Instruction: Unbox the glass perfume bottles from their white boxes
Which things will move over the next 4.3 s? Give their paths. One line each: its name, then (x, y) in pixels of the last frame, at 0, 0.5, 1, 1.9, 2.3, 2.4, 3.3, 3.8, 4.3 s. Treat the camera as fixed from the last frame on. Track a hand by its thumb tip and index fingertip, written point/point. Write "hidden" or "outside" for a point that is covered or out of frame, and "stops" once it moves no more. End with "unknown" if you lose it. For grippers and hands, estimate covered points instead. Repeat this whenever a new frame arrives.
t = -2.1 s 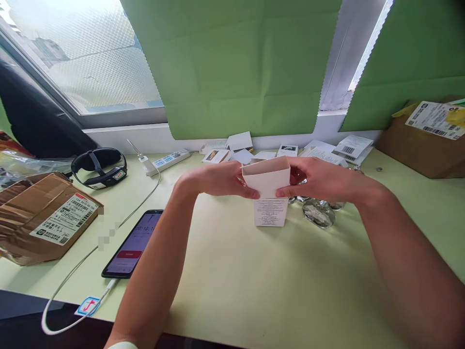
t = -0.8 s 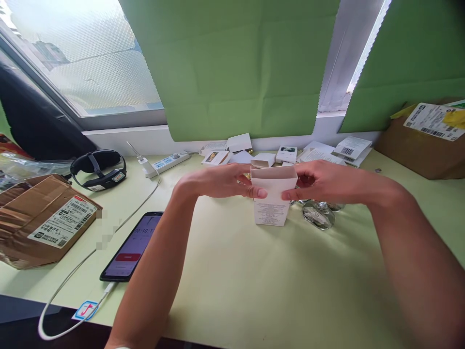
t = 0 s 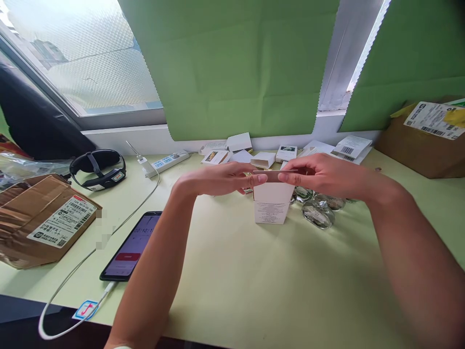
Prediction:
white cardboard box liner: (274, 187) (272, 192) (274, 206) (272, 204) (272, 200) (271, 199) (270, 199) (270, 197) (266, 199)
left hand: (267, 182)/(262, 187) (264, 196)/(271, 187) (266, 225)/(271, 215) (259, 221)/(260, 215) (259, 216)/(263, 210) (256, 214)/(262, 208) (250, 211)/(263, 202) (256, 207)/(261, 204) (261, 206)/(267, 194)
right hand: (280, 182)/(284, 189) (280, 192)/(286, 202) (275, 209)/(283, 211) (275, 199)/(281, 210) (272, 198)/(277, 207) (270, 198)/(276, 205) (270, 199)/(274, 205) (271, 198)/(273, 203) (267, 192)/(268, 184)

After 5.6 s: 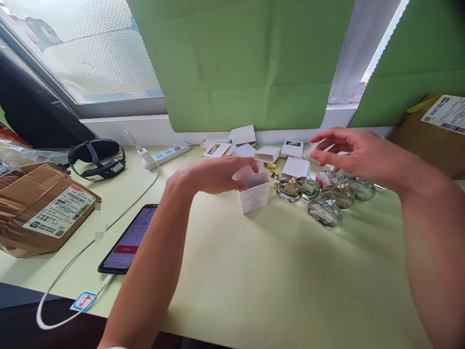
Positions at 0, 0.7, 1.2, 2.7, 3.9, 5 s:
white perfume box with printed text: (254, 194) (252, 190) (245, 183) (240, 181) stops
round glass perfume bottle with gold neck: (288, 190) (288, 190) (288, 190) (294, 190) (279, 181) (274, 180)
left hand: (247, 186)/(254, 174) (240, 167)/(251, 160) (237, 158)/(249, 153) (293, 184)/(298, 157) (277, 183)/(280, 161) (299, 190)/(307, 161)
right hand: (309, 154)/(308, 146) (346, 135)/(346, 131) (349, 136)/(348, 133) unknown

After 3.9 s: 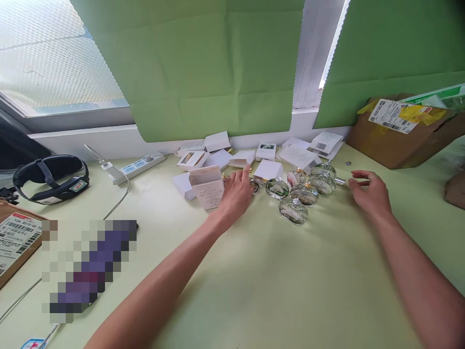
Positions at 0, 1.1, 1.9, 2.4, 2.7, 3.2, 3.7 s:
round glass perfume bottle with silver neck: (277, 188) (278, 188) (265, 202) (262, 204) (261, 207) stops
small silver spray nozzle: (349, 163) hidden (290, 158) (260, 186) (255, 195) stops
left hand: (251, 188)/(252, 166) (270, 193)/(274, 165) (260, 205)/(259, 187) (258, 209)/(256, 190) (258, 210)/(258, 191) (259, 211)/(258, 192) (260, 212)/(263, 192)

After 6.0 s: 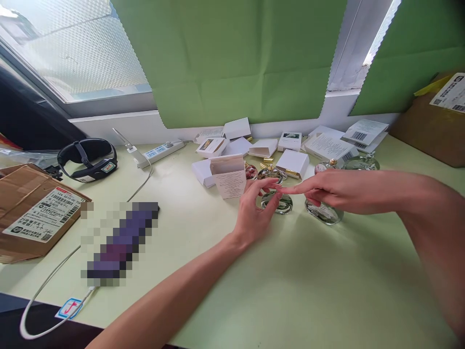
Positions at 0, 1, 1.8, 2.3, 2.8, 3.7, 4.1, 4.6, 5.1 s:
silver cylindrical perfume cap: hidden hidden (279, 165) (281, 152) (298, 174) (287, 186) (283, 189) stops
left hand: (280, 194)/(278, 181) (272, 209)/(276, 184) (274, 209)/(277, 186) (276, 210)/(278, 186) (281, 209)/(281, 189) (282, 208)/(281, 191) (281, 207)/(278, 183) (288, 208)/(285, 184) (289, 207)/(283, 183)
right hand: (320, 199)/(278, 194) (299, 171)/(291, 162) (283, 175)/(275, 171) (280, 161)/(279, 156) (303, 192)/(308, 187) (289, 191)/(284, 189) (287, 187)/(283, 180) (285, 188)/(283, 186) (285, 191)/(285, 193)

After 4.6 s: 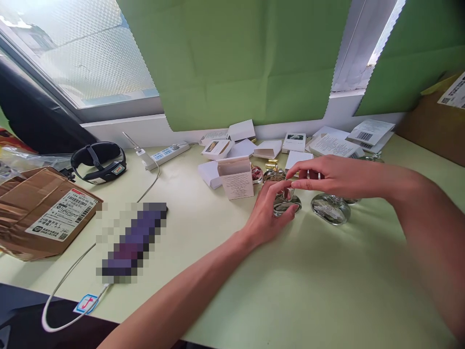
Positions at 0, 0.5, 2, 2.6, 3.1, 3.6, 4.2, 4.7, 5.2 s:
white perfume box with printed text: (236, 180) (236, 180) (236, 180) (236, 180) (236, 180) (236, 180) (244, 181) (271, 201) (274, 203)
round glass perfume bottle with silver neck: (288, 204) (288, 204) (288, 205) (287, 203) (285, 201) (285, 203) (288, 178) (281, 174) (273, 168)
silver cylindrical perfume cap: (290, 191) (290, 192) (289, 190) (288, 190) (289, 191) (290, 191) (307, 155) (302, 148) (295, 139)
left hand: (296, 208)/(292, 184) (296, 207)/(290, 184) (292, 210)/(284, 179) (294, 209)/(284, 181) (291, 214)/(286, 181) (230, 177)/(221, 169) (234, 171)/(229, 166) (257, 181)/(254, 176) (255, 184)/(249, 184)
right hand: (293, 188)/(290, 187) (293, 191)/(292, 193) (289, 194)/(288, 194) (290, 195)/(282, 188) (291, 208)/(285, 200) (288, 206)/(294, 201) (299, 180)/(312, 174) unknown

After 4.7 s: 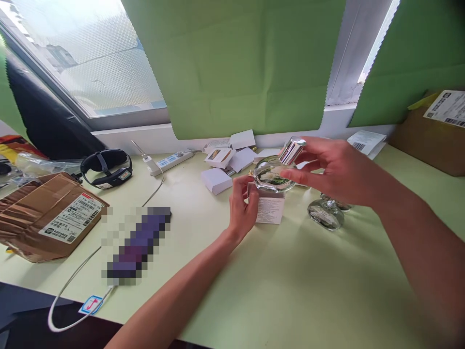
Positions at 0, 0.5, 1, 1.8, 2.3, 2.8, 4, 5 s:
round glass perfume bottle with silver neck: (276, 181) (268, 177) (273, 180) (270, 190) (263, 192) (268, 197) (268, 206) (267, 209)
silver cylindrical perfume cap: (294, 159) (287, 152) (284, 158) (276, 175) (269, 178) (271, 182) (268, 203) (266, 204)
left hand: (256, 187)/(253, 183) (254, 191)/(248, 190) (255, 192)/(260, 193) (264, 197)/(262, 184) (267, 198)/(261, 184) (264, 200)/(262, 189) (255, 195)/(258, 198) (259, 189)/(257, 189)

